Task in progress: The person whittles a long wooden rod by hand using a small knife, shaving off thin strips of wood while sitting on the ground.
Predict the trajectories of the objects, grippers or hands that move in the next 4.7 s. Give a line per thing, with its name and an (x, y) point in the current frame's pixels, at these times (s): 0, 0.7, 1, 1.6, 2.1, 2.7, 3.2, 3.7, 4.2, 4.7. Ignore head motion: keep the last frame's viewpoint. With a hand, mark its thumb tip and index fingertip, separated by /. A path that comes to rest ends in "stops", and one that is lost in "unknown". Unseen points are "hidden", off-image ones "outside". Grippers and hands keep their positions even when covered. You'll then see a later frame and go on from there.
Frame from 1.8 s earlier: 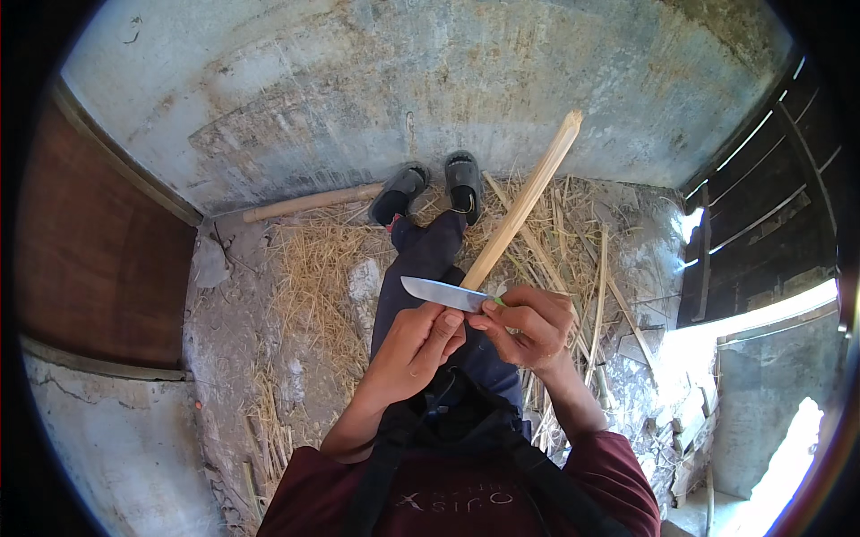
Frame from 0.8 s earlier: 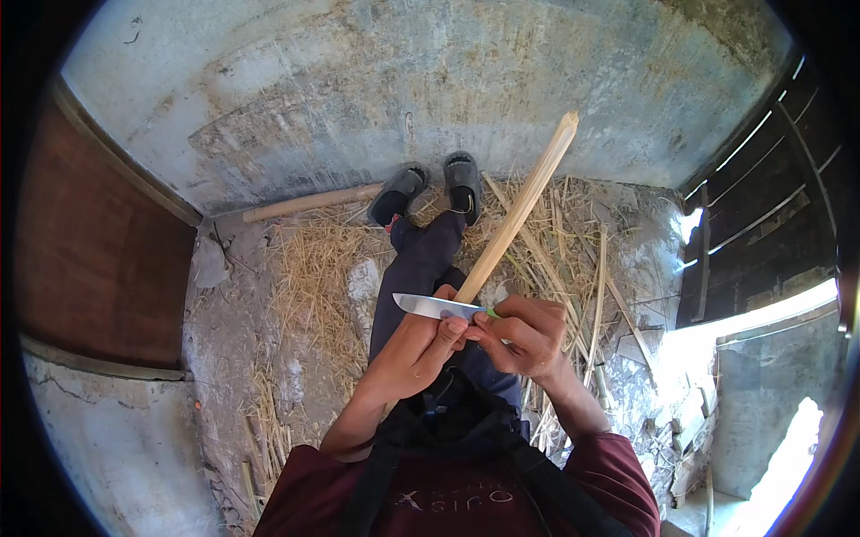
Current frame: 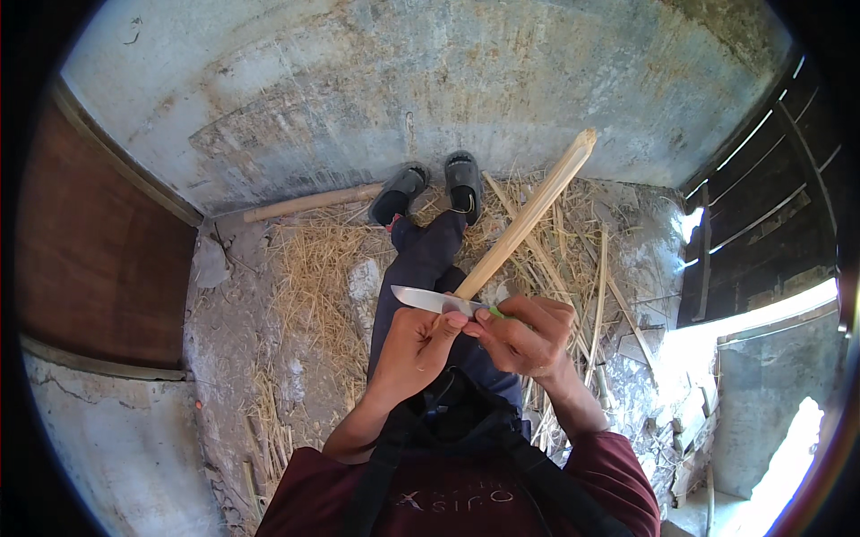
long pale wooden stick: (519, 231) (506, 259) (502, 255) (507, 258) (483, 257) (450, 253) (502, 242) (497, 247) (510, 244) (501, 253)
small knife with green handle: (458, 306) (506, 258) (494, 273) (496, 277) (547, 212) (593, 206) (460, 296) (576, 230) (474, 290) (487, 273)
left hand: (459, 312)/(473, 332) (459, 337)/(451, 348) (452, 331)/(449, 353) (446, 339)/(440, 364) (432, 331)/(421, 362) (415, 319)/(413, 346) (456, 319)/(456, 325) (453, 317)/(452, 327) (458, 322)/(455, 332) (456, 329)/(447, 334)
right hand: (467, 329)/(487, 318) (514, 278)/(542, 282) (498, 292)/(521, 289) (506, 293)/(530, 288) (562, 225)/(578, 240) (592, 228)/(598, 237) (474, 314)/(488, 307) (557, 251)/(571, 258) (482, 310)/(499, 301) (496, 290)/(515, 284)

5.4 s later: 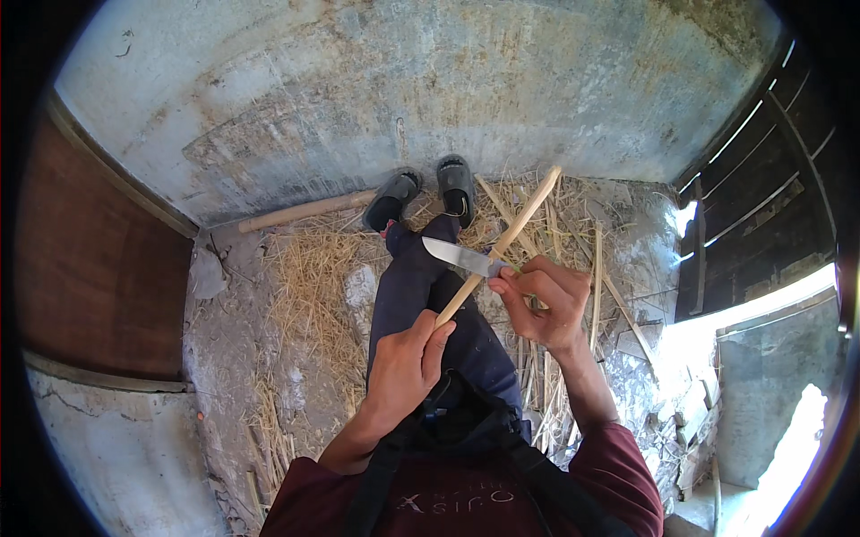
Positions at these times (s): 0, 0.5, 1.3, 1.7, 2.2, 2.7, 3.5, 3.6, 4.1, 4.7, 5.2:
long pale wooden stick: (493, 254) (482, 278) (475, 253) (490, 256) (468, 255) (474, 263) (480, 269) (478, 265) (487, 289) (471, 265) (481, 269)
small knife with green handle: (480, 264) (579, 180) (492, 270) (467, 285) (451, 306) (452, 315) (453, 316) (455, 316) (528, 225) (446, 318) (446, 316)
left hand: (450, 326)/(434, 337) (432, 345)/(420, 355) (435, 329)/(435, 357) (443, 330)/(453, 334) (439, 319)/(456, 338) (445, 318)/(449, 338) (448, 319)/(442, 347) (448, 321)/(442, 356) (454, 325)/(447, 348) (450, 327)/(460, 335) (448, 322)/(463, 336)
right hand: (490, 284)/(508, 284) (579, 200)/(588, 208) (501, 290)/(523, 275) (472, 310)/(493, 296) (463, 327)/(481, 315) (464, 335)/(480, 322) (463, 334)/(479, 321) (465, 335)/(479, 321) (534, 250)/(552, 258) (459, 335)/(480, 326) (460, 330)/(474, 323)

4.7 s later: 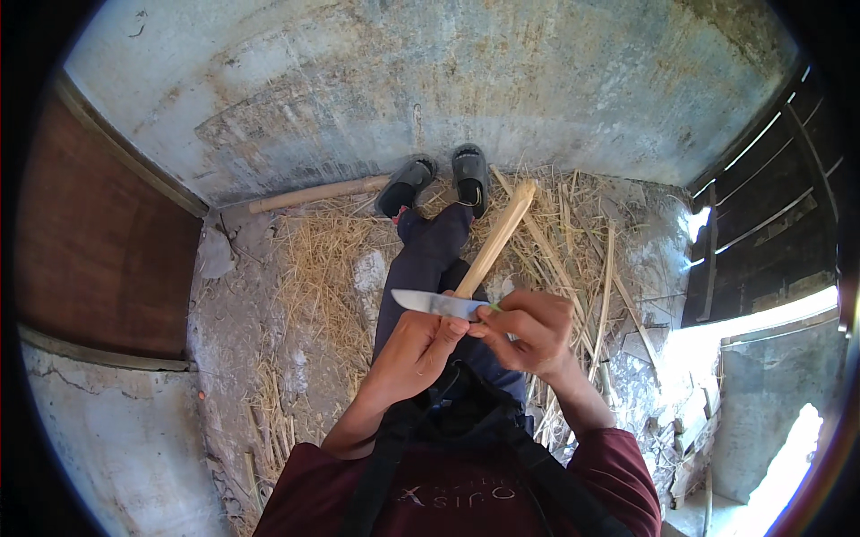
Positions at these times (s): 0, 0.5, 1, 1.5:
left hand: (462, 317)/(471, 326) (461, 312)/(474, 327) (465, 308)/(467, 334) (455, 308)/(445, 332)

